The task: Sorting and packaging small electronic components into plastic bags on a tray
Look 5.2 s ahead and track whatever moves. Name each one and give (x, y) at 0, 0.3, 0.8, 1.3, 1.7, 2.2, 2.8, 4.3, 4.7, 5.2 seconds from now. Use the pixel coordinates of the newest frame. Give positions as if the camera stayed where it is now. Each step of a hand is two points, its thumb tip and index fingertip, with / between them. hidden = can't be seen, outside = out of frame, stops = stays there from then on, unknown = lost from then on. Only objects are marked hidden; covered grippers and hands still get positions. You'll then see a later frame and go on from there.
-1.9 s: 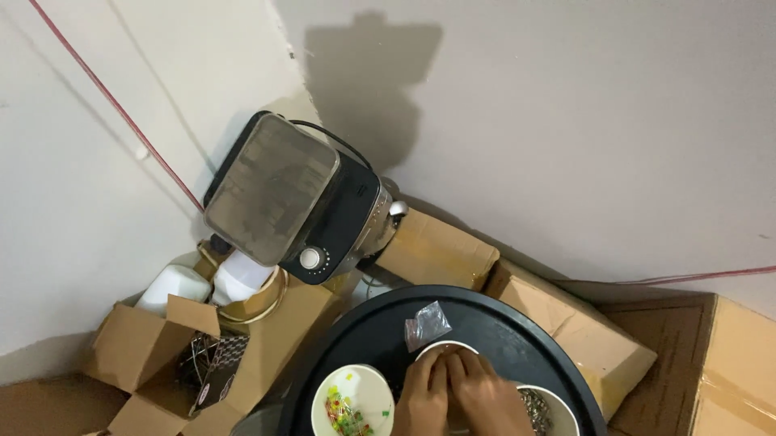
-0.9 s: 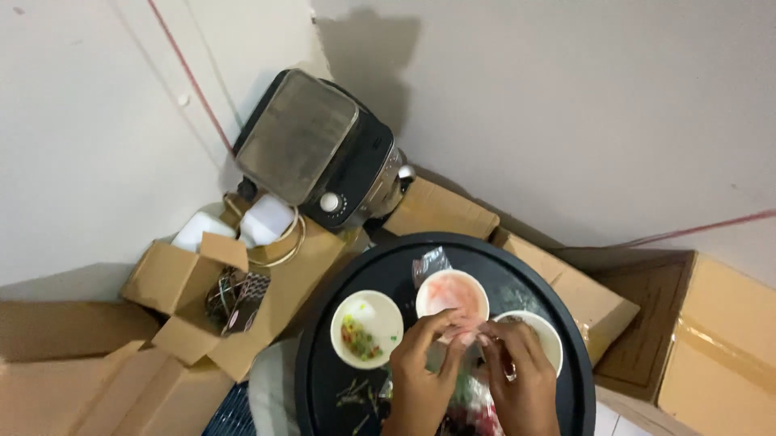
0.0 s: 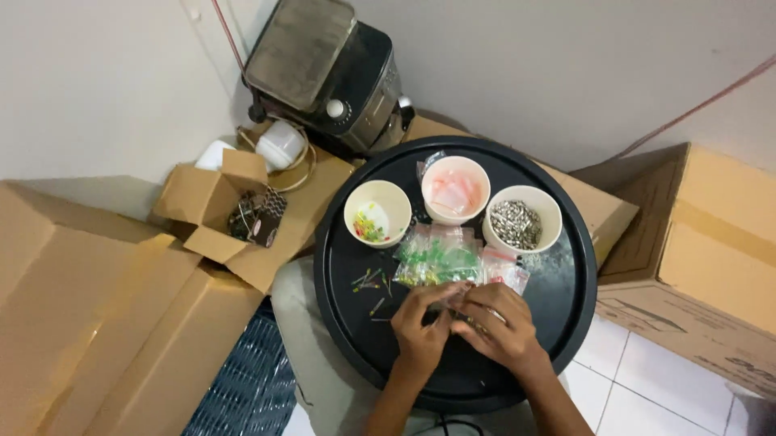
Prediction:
small clear zip bag: (456, 303) (458, 305) (458, 309) (448, 305) (455, 319) (460, 319) (457, 297) (444, 295) (447, 293) (454, 289)
left hand: (452, 300)/(453, 287) (478, 306)/(464, 286) (471, 315)/(464, 287) (457, 322)/(439, 288) (465, 336)/(452, 297) (468, 337)/(458, 300) (466, 311)/(450, 281) (450, 303)/(438, 275) (452, 303)/(443, 274) (457, 300)/(447, 273)
right hand: (450, 328)/(455, 307) (462, 305)/(464, 305) (471, 326)/(476, 319) (461, 284)/(480, 295) (451, 328)/(450, 328) (456, 325)/(450, 323) (487, 268)/(494, 263) (473, 308)/(470, 312) (462, 309)/(464, 308) (470, 276)/(474, 264)

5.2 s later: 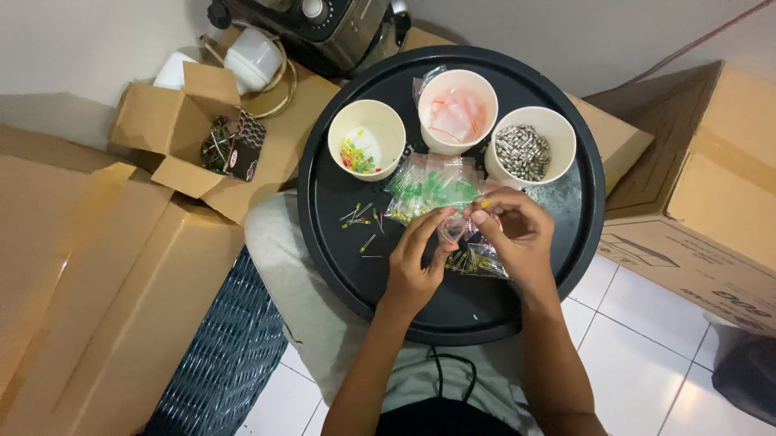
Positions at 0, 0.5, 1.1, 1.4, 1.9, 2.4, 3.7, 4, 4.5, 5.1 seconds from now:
small clear zip bag: (453, 228) (459, 230) (456, 234) (458, 231) (455, 233) (465, 238) (432, 246) (436, 245) stops
yellow LED: (483, 203) (487, 215) (476, 228) (477, 207) hidden hidden hidden hidden hidden hidden
left hand: (457, 240)/(447, 210) (467, 244)/(456, 210) (459, 244)/(451, 212) (463, 244)/(453, 213) (460, 245)/(451, 213) (466, 251)/(462, 218) (429, 258)/(426, 221) (437, 258)/(433, 221) (436, 256)/(434, 219) (439, 255)/(428, 221)
right hand: (472, 214)/(478, 200) (471, 220)/(477, 209) (463, 229)/(464, 229) (473, 219)/(478, 209) (471, 234)/(469, 226) (481, 236)/(471, 237) (436, 262)/(445, 258) (448, 255)/(451, 238) (456, 220)/(454, 216) (470, 206)/(464, 203)

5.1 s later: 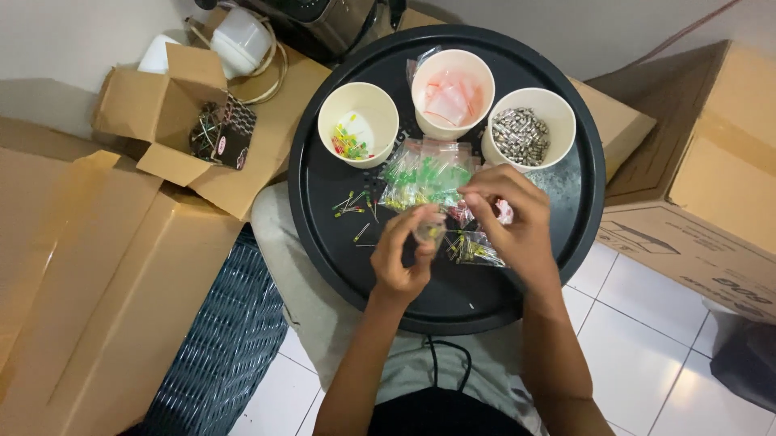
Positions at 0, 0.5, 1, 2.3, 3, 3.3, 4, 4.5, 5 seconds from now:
small clear zip bag: (429, 229) (436, 224) (448, 221) (435, 224) stops
left hand: (432, 244)/(421, 209) (435, 237)/(430, 204) (449, 235)/(440, 203) (435, 238)/(434, 205) stops
right hand: (464, 192)/(457, 188) (452, 226)/(451, 229) (463, 198)/(464, 188) (469, 219)/(462, 215) (468, 243)/(465, 241) (457, 236)/(452, 223) (469, 190)/(460, 180) (440, 218)/(433, 213) (463, 258)/(459, 251)

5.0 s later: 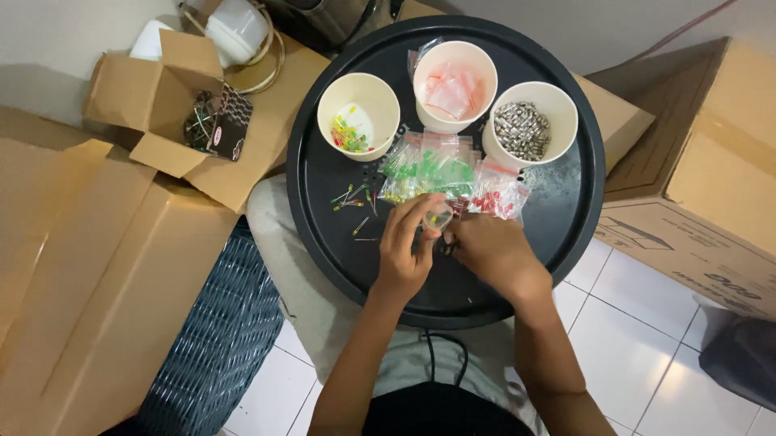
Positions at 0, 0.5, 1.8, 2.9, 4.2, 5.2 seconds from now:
small clear zip bag: (438, 217) (437, 215) (457, 211) (448, 220) (438, 215) (445, 217)
left hand: (440, 229)/(436, 196) (438, 231)/(435, 198) (463, 217)/(462, 183) (452, 226)/(453, 193) (440, 219)/(442, 191) (443, 227)/(444, 199)
right hand: (461, 250)/(457, 243) (452, 205)/(460, 198) (467, 188)/(461, 182) (448, 233)/(454, 234) (436, 245)/(439, 244) (475, 236)/(473, 200)

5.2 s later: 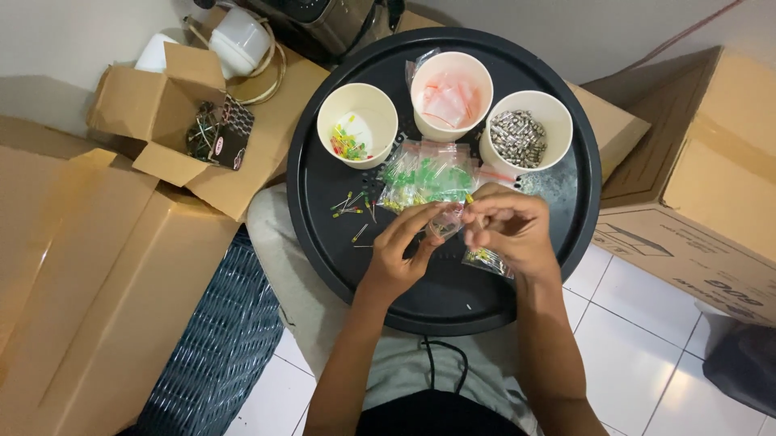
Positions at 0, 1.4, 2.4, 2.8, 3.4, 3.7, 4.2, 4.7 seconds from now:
small clear zip bag: (445, 223) (440, 230) (442, 220) (436, 214) (443, 221) (440, 223) (442, 225) (432, 234)
left hand: (443, 232)/(443, 205) (440, 242)/(441, 208) (431, 226)/(445, 190) (423, 213)/(425, 208) (436, 221)/(437, 217) (437, 223)/(440, 222) (443, 230)/(443, 232) (412, 212)/(417, 220)
right hand: (475, 241)/(472, 206) (441, 253)/(450, 258) (441, 231)/(454, 222) (440, 220)/(449, 206) (445, 228)/(451, 226) (442, 226)/(442, 226) (445, 238)/(450, 237) (444, 227)/(439, 216)

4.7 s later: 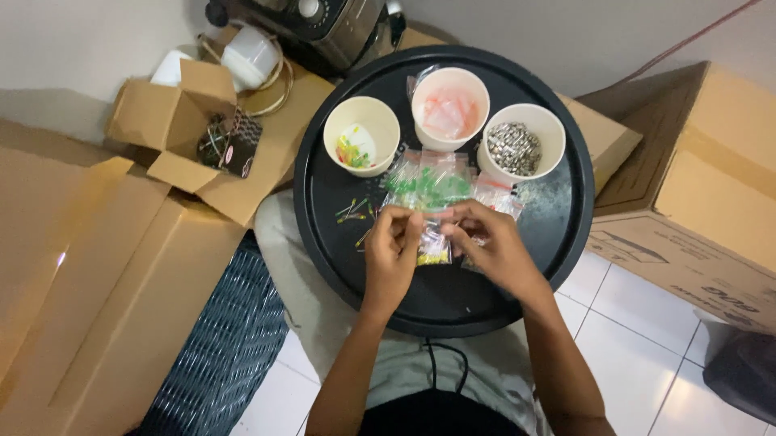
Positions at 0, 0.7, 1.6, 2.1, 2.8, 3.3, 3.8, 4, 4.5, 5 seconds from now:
small clear zip bag: (433, 239) (439, 243) (437, 239) (444, 232) (484, 189) (483, 189) (483, 198) stops
bunch of yellow and green LEDs: (354, 211) (354, 211) (354, 211) (354, 211) (354, 211) (354, 211) (354, 211) (354, 211) (369, 216) (371, 209)
left hand: (413, 217)/(419, 225) (438, 254)/(420, 214) (435, 246)/(432, 220) (439, 234)/(436, 208) (477, 189)/(486, 158) (478, 188)/(484, 165) (324, 200)/(331, 179) (326, 211)/(336, 201) (351, 225)/(356, 217) (356, 210)/(356, 199)
right hand: (444, 231)/(439, 221) (453, 240)/(458, 222) (451, 238)/(454, 229) (453, 227)/(454, 220) (500, 179)/(500, 166) (499, 176)/(494, 177) (396, 220)/(404, 219) (417, 246)/(415, 235) (368, 225)/(369, 219) (370, 211)/(367, 199)

